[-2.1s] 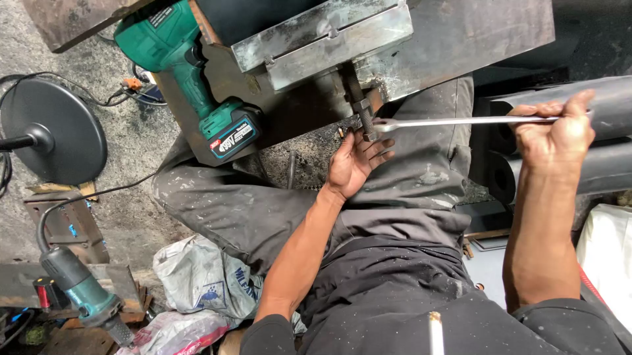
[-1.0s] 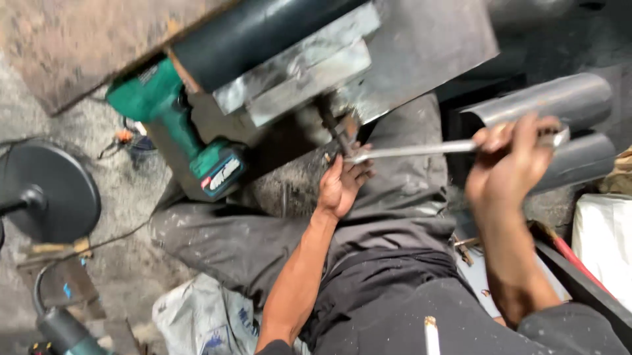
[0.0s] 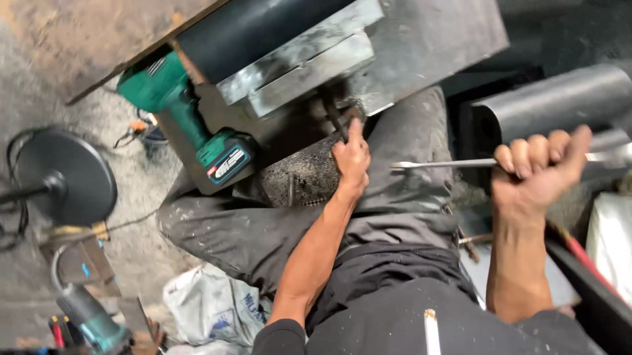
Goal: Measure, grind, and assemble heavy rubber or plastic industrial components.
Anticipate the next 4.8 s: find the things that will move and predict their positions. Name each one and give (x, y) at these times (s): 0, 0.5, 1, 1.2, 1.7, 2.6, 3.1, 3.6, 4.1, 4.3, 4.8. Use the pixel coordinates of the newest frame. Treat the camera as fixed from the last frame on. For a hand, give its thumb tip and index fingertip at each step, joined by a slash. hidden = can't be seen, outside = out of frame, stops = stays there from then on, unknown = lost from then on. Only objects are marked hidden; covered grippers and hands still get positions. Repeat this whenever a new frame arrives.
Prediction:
silver combination wrench: (513, 161) (491, 138) (481, 123) (487, 123) (446, 157) (527, 131) (479, 113) (430, 140) (475, 7) outside outside
long steel clamping bolt: (338, 120) (346, 125) (347, 118) (350, 115) (345, 122) (334, 124) (348, 134) (345, 120) (345, 119) (342, 119) (351, 119)
left hand: (355, 123)/(358, 145) (340, 132)/(367, 136) (341, 138)/(370, 129) (342, 138)/(371, 131) (343, 139)/(369, 129) (348, 129)/(352, 147) (343, 143)/(351, 140) (346, 139)/(364, 136) (357, 142)/(363, 138) (342, 142)/(364, 136) (353, 139)/(368, 132)
right hand: (583, 141)/(547, 172) (568, 109)/(541, 139) (550, 93)/(523, 124) (558, 94)/(528, 127) (434, 142)/(424, 155) outside/(606, 123) (491, 140)/(509, 138) (430, 190)/(440, 157) (461, 61)/(470, 57) (444, 25)/(454, 17) (423, 39)/(431, 26)

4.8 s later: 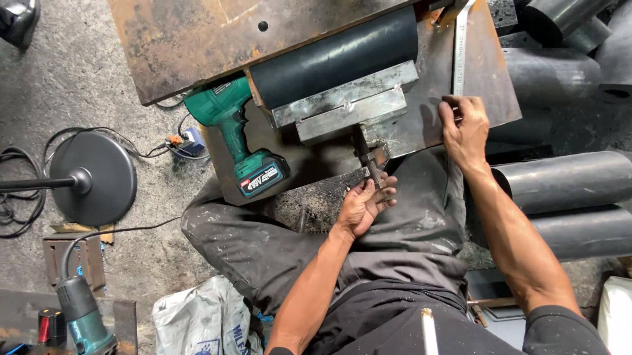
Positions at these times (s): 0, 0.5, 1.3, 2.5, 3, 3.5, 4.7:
silver combination wrench: (460, 54) (450, 71) (450, 71) (450, 71) (450, 71) (450, 71) (376, 131)
welded steel clamp block: (347, 105) (347, 105) (347, 105) (329, 108) (224, 76) (122, 44) (122, 44)
left hand: (370, 180)/(384, 176) (372, 179)/(376, 176) (365, 186)/(360, 177) (328, 138)/(311, 93) unknown
right hand: (439, 107)/(446, 98) (405, 87)/(408, 86) (397, 137)/(394, 156) (383, 178)/(368, 189) (378, 179)/(363, 188) (381, 180)/(361, 193) (390, 188)/(394, 175)

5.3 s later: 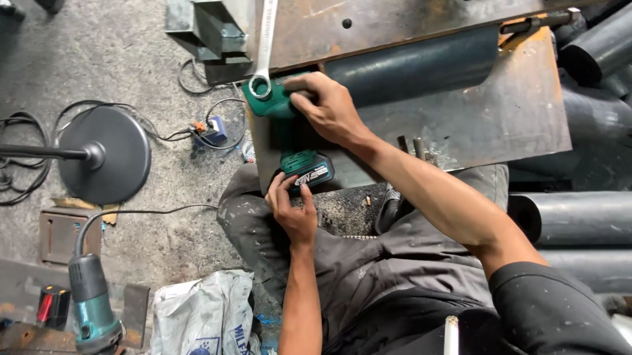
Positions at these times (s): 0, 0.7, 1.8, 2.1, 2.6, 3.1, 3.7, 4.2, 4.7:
black D-shaped rubber fender with drilled holes: (412, 69) (399, 74) (473, 108) (505, 131) (578, 154) (529, 156) (524, 150) (518, 140) (516, 127)
left hand: (304, 185)/(294, 179) (302, 182)/(293, 178) (369, 148)/(353, 127) (468, 121)/(452, 95) outside (496, 142)/(477, 121) (458, 130)/(443, 103) (467, 128)/(441, 106) (461, 124)/(435, 113)
right hand: (297, 94)/(292, 82) (493, 33)/(498, 35) (548, 142)/(527, 135) (558, 184)/(536, 185) (561, 225)/(529, 192) (601, 197)/(566, 185) (438, 153)/(435, 125) (624, 179)/(615, 176) (595, 143)/outside

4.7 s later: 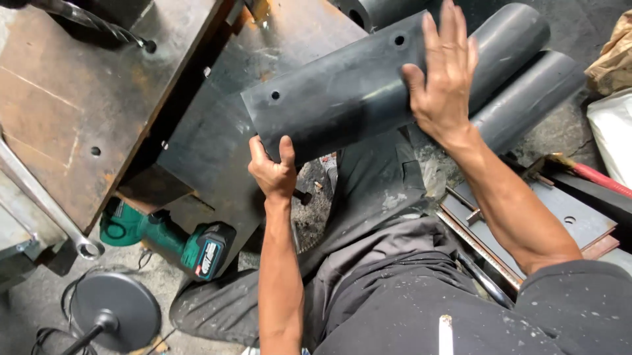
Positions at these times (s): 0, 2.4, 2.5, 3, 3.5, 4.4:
black D-shaped rubber fender with drilled holes: (341, 91) (381, 88) (379, 90) (388, 90) (385, 87) (375, 87)
measuring tape strip: hidden (385, 76) (377, 80) (371, 80) (368, 78) (373, 70)
left hand: (289, 135)/(270, 132) (260, 105)/(274, 104) stops
right hand: (406, 62)/(434, 17) (549, 53)/(545, 57) (523, 41)/(514, 46) (498, 42)/(486, 56) (491, 42)/(480, 53) (479, 29)/(470, 49)

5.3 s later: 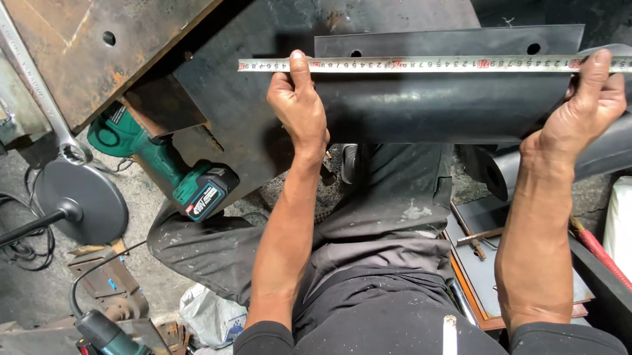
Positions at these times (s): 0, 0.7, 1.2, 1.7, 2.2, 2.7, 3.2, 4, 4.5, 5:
black D-shaped rubber fender with drilled holes: (444, 89) (427, 86) (422, 83) (442, 82) (401, 79) (403, 82) (382, 71) (476, 117) stops
measuring tape strip: (444, 64) (475, 60) (484, 58) (479, 46) (568, 259) (515, 302) (506, 269) hidden hidden hidden
left hand: (294, 56)/(312, 70) (300, 53)/(315, 69) (298, 56)/(313, 77) (301, 69)/(308, 73) (320, 82)/(320, 90) (304, 93)/(312, 88) (299, 100)/(294, 98) (147, 284)/(109, 295) unknown
right hand: (602, 59)/(572, 89) (609, 55)/(583, 75) (605, 49)/(582, 78) outside/(603, 107) outside/(631, 328) (535, 345)/(523, 341) (504, 299)/(492, 296) (476, 257)/(470, 248) (483, 235)/(481, 222) (331, 310)/(311, 282)

